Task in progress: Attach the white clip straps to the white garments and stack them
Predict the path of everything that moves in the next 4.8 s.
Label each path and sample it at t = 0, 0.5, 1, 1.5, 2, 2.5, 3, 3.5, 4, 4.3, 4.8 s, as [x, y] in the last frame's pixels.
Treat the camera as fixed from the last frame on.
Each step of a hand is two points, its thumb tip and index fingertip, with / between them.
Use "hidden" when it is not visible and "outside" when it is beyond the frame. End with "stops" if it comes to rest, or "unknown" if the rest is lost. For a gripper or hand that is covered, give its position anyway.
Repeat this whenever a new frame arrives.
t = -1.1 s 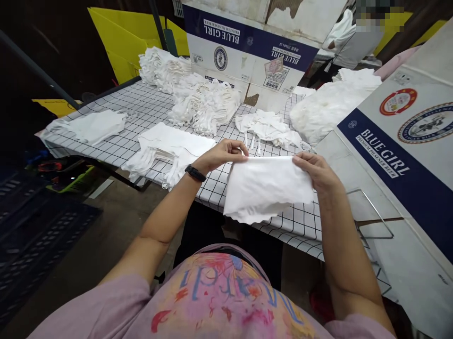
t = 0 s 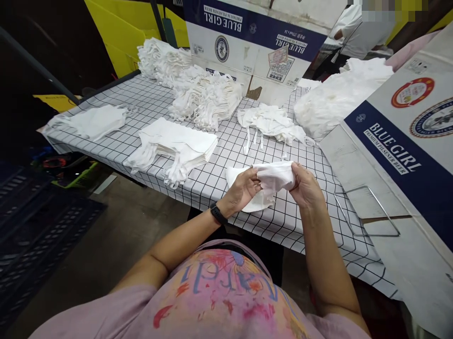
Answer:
white camisole garment with clip straps: [265, 184] [259, 189] [261, 202] [300, 198] [305, 189] [366, 171] [443, 134] [352, 210] [282, 238] [251, 184] [255, 180]
left hand: [264, 171]/[267, 171] [279, 173]/[272, 171] [284, 165]/[275, 164] [295, 204]/[280, 183] [250, 215]/[241, 203] [248, 127]/[251, 126] [291, 48]/[311, 39] [231, 112]/[244, 116] [201, 171]/[202, 162] [219, 158]/[224, 153] [233, 162]/[240, 158]
right hand: [289, 161]/[287, 163] [278, 168]/[275, 163] [276, 172]/[269, 178] [331, 169]/[314, 177] [397, 147]/[372, 150] outside unknown

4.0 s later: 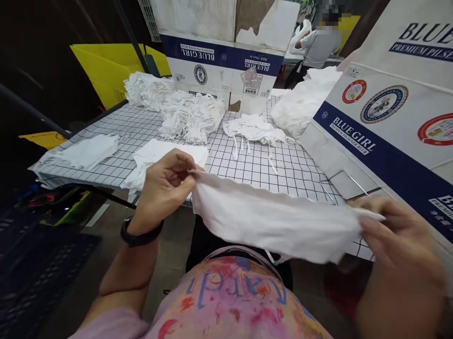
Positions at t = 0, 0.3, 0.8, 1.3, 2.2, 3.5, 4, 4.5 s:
white camisole garment with clip straps: [273, 220] [245, 185] [249, 181] [242, 180] [243, 181] [245, 181] stops
left hand: [196, 176]/[196, 168] [212, 166]/[216, 161] [225, 169]/[231, 164] [265, 189]/[269, 182] [275, 200]/[278, 186] [276, 198]/[280, 186] [263, 176]/[268, 175] [254, 187]/[256, 186]
right hand: [331, 203]/[341, 204] [275, 175]/[279, 175] [272, 164]/[272, 166] [280, 182]/[281, 184] [266, 222]/[262, 229] [330, 270]/[322, 256] [300, 226]/[298, 223] [270, 197]/[269, 202]

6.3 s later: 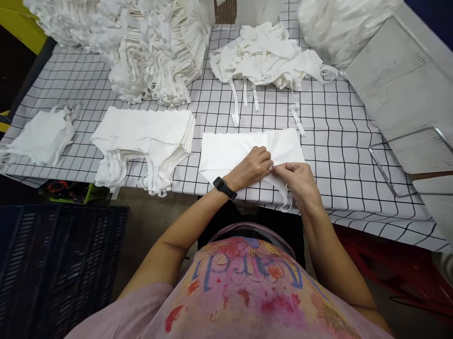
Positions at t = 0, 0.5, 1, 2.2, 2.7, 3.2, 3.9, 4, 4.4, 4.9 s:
left hand: [272, 164]/[268, 169] [273, 163]/[268, 170] [272, 163]/[267, 170] [284, 193]/[291, 166] [292, 165]/[298, 142] [225, 167]/[228, 161] [234, 185]/[230, 164] stops
right hand: [272, 168]/[275, 176] [273, 168]/[275, 174] [277, 167]/[278, 174] [286, 212]/[286, 215] [269, 216]/[268, 214] [234, 210]/[233, 204] [235, 227]/[239, 236] [242, 236]/[247, 245] [269, 254]/[265, 247] [277, 244]/[270, 232]

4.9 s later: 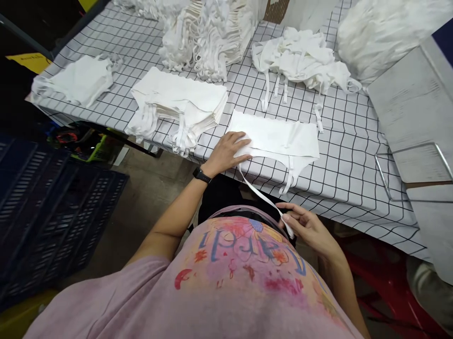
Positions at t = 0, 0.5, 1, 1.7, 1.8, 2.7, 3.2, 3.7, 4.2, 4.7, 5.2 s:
left hand: [252, 158]/[250, 141] [251, 157]/[251, 141] [251, 157]/[250, 141] [251, 157]/[250, 141] [251, 157]/[250, 141] [251, 157]/[249, 141] [251, 156]/[250, 141] [249, 153]/[252, 141] [252, 143]/[253, 145] [254, 143]/[254, 145] [256, 143]/[255, 148]
right hand: [281, 213]/[274, 207] [237, 180]/[236, 171] [236, 188]/[235, 192] [233, 186]/[232, 192] [238, 194]/[238, 202] [296, 232]/[284, 220] [322, 225]/[315, 209] [288, 191]/[284, 180] [267, 157]/[267, 158] [259, 149]/[257, 155] [258, 143]/[259, 152]

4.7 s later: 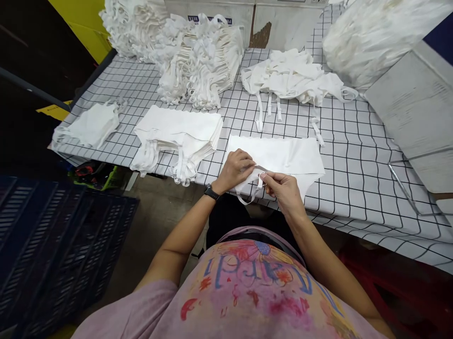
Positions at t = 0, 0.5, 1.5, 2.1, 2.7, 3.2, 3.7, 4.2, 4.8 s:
left hand: [255, 165]/[255, 166] [256, 167]/[256, 170] [256, 168]/[254, 173] [256, 170]/[254, 175] [255, 167]/[252, 174] [252, 169]/[251, 175] [230, 163]/[239, 162] [243, 165]/[246, 152] [231, 141]/[236, 136]
right hand: [259, 174]/[259, 179] [258, 167]/[260, 175] [257, 167]/[260, 175] [256, 170]/[259, 178] [257, 171]/[257, 178] [253, 173]/[258, 182] [293, 171]/[291, 159] [296, 154]/[299, 141] [307, 140]/[311, 141]

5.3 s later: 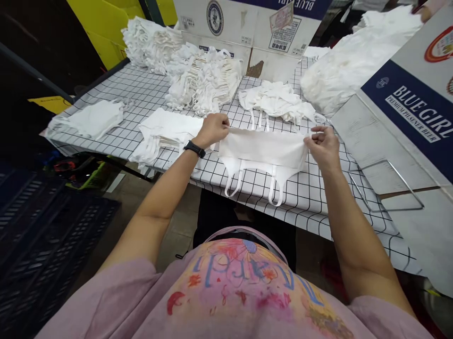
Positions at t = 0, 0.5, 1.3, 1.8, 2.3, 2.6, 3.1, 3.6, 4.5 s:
white camisole garment with clip straps: [263, 154] [278, 111] [173, 162] [173, 139] [187, 135] [189, 135] [183, 128] [190, 133] [188, 134]
left hand: [223, 132]/[228, 130] [217, 90]/[223, 86] [59, 128]/[56, 115] [128, 108]/[131, 100] [152, 116]/[157, 109] [155, 116]/[158, 109] [154, 115]/[156, 115] [158, 127]/[161, 129] [159, 129]/[162, 130]
right hand: [305, 139]/[309, 131] [350, 89]/[349, 78] [241, 148]/[236, 148] [209, 130]/[206, 132] [212, 123]/[212, 126] [214, 124]/[214, 126] [195, 140]/[190, 135] [148, 154]/[143, 149] [141, 177]/[133, 170]

